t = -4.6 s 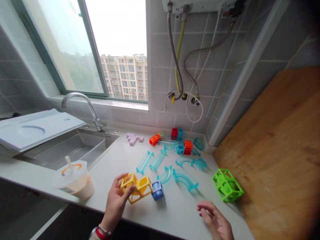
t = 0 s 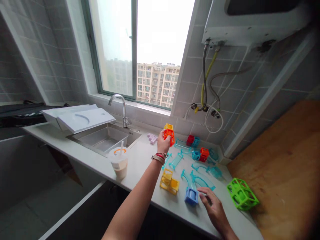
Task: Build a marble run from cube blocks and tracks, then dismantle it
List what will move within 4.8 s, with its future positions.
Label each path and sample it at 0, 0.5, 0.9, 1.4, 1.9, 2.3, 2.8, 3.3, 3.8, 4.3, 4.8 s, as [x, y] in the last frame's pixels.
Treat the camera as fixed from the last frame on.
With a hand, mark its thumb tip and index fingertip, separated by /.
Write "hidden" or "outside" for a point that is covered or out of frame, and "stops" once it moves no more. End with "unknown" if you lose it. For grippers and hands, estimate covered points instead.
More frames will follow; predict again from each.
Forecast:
pair of orange cube blocks: [169, 137] outside outside outside outside outside outside [150, 164] [155, 162] [152, 169] [152, 169]
single yellow cube block: [169, 127] outside outside outside outside outside outside [233, 214] [236, 210] stops
left hand: [171, 136]/[168, 130] outside outside outside/[204, 237] outside outside outside/[204, 239] [153, 166]/[149, 159] [160, 164]/[157, 159] [169, 176]/[163, 162] [173, 176]/[169, 169]
right hand: [201, 194]/[198, 191] outside/[219, 228] outside/[234, 236] outside outside outside outside [235, 205]/[228, 206] [239, 203]/[226, 202] [234, 208]/[227, 205] [236, 207]/[229, 202]

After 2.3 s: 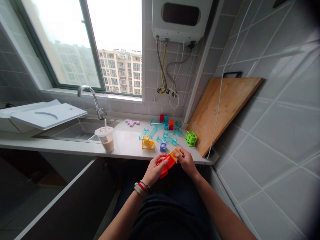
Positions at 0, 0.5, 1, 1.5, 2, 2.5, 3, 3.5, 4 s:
yellow three-cube block cluster: [147, 143] [147, 143] [147, 143] [147, 143] [147, 143] [148, 140] [158, 148] [162, 155] [163, 159]
pair of orange cube blocks: [166, 165] [163, 161] [131, 136] [135, 136] [133, 139] stops
single yellow cube block: [176, 155] [180, 151] [181, 144] [183, 144] [182, 144] [183, 143] [182, 141] [178, 146] [169, 154]
left hand: [169, 160]/[169, 157] [164, 157]/[165, 152] [134, 136]/[130, 133] [139, 135]/[137, 134] [146, 139]/[141, 134] [149, 138]/[146, 136] [157, 145]/[157, 146] [164, 150]/[166, 149] [162, 156]/[165, 150]
right hand: [175, 151]/[175, 157] [184, 146]/[180, 150] [183, 140]/[182, 144] [186, 141]/[182, 144] [184, 143]/[182, 144] [185, 143]/[183, 143] [184, 143]/[183, 142] [181, 153]/[180, 146] [172, 166]/[170, 155]

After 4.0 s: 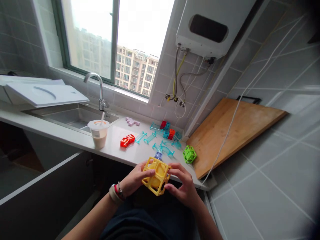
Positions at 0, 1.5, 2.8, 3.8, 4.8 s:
yellow three-cube block cluster: [154, 176] [162, 191] [160, 193] [152, 186] [152, 182]
single yellow cube block: [163, 171] [171, 189] [168, 190] [156, 181] [154, 174]
green cube block cluster: [190, 155] [190, 155] [187, 155] [163, 184] [165, 184]
left hand: [155, 172]/[160, 164] [168, 203]/[164, 184] [157, 192]/[160, 174] [150, 169]/[154, 171] [152, 174]/[149, 163]
right hand: [164, 188]/[164, 174] [177, 190]/[170, 174] [187, 152]/[188, 147] [163, 173]/[161, 171] [168, 177]/[167, 165]

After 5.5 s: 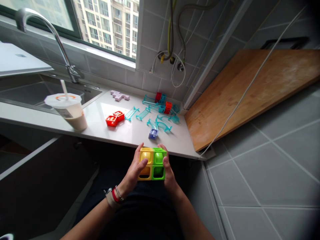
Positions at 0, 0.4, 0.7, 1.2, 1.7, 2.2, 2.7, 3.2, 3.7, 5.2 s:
yellow three-cube block cluster: [146, 164] [153, 164] [174, 143] [177, 147] [184, 147] [182, 146] [181, 133] [141, 89] [140, 96] [139, 96]
single yellow cube block: [146, 156] [153, 157] hidden hidden hidden hidden hidden hidden hidden hidden
green cube block cluster: [159, 164] [168, 164] [184, 140] [180, 141] [184, 138] [183, 138] [183, 125] [139, 80] [139, 90] [140, 91]
left hand: [146, 157]/[142, 144] [143, 156]/[151, 143] [172, 136]/[173, 129] [170, 132]/[170, 125] [185, 136]/[176, 124] [178, 130]/[178, 124] [181, 134]/[182, 118] [143, 87]/[132, 80] [144, 94]/[134, 89] [162, 95]/[160, 90]
right hand: [166, 157]/[163, 145] [178, 161]/[175, 141] [180, 139]/[180, 125] [175, 129]/[174, 124] [190, 122]/[184, 121] [193, 135]/[191, 130] [197, 133]/[184, 130] [181, 132]/[175, 135] [177, 133]/[173, 137] [175, 133]/[171, 138]

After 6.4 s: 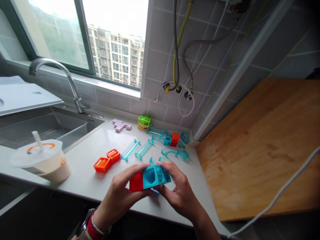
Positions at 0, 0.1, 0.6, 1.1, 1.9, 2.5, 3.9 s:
blue cube block: [154, 191] [154, 191] [154, 191] [159, 188] [144, 182] stops
red and teal block cluster: [147, 178] [148, 181] [181, 187] [181, 186] [174, 189] stops
single red cube block: [174, 143] [174, 143] [174, 143] [174, 143] [174, 143] [173, 142] [182, 136]
single orange cube block: [175, 137] [175, 137] [175, 137] [175, 137] [175, 137] [176, 137] [189, 132]
curved clear teal track: [155, 168] [155, 168] [155, 168] [156, 168] [148, 166] stops
left hand: [151, 192]/[149, 166] [152, 197]/[151, 171] [124, 169]/[122, 154] [159, 198]/[164, 179] [141, 192]/[147, 176] [178, 186]/[180, 167] [176, 144]/[176, 131]
right hand: [155, 186]/[156, 164] [156, 191]/[156, 169] [187, 193]/[187, 183] [188, 192]/[187, 185] [180, 207]/[187, 180] [174, 143]/[177, 129] [186, 135]/[195, 128]

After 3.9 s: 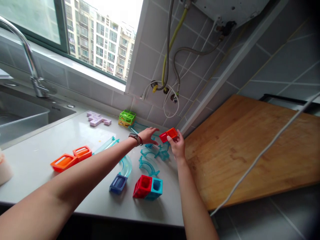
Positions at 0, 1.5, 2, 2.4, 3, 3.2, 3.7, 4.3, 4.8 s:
single red cube block: [164, 137] [146, 182] [146, 184] [149, 181] [150, 182] [150, 182] [150, 182] [150, 181] [149, 177]
single orange cube block: [171, 134] [155, 175] [155, 175] [176, 167] [174, 186] stops
left hand: [158, 144]/[159, 131] [145, 193]/[151, 176] [146, 197]/[152, 174] [148, 195]/[152, 179] [145, 195]/[145, 166] [120, 198]/[129, 181] [82, 164]/[73, 143] [83, 162]/[77, 147] [75, 162]/[72, 149]
right hand: [169, 136]/[177, 130] [153, 188]/[161, 162] [153, 190]/[160, 165] [179, 176]/[179, 164] [173, 189]/[178, 179] [176, 195]/[181, 183] [155, 201]/[166, 177] [146, 194]/[150, 175] [146, 191]/[156, 169]

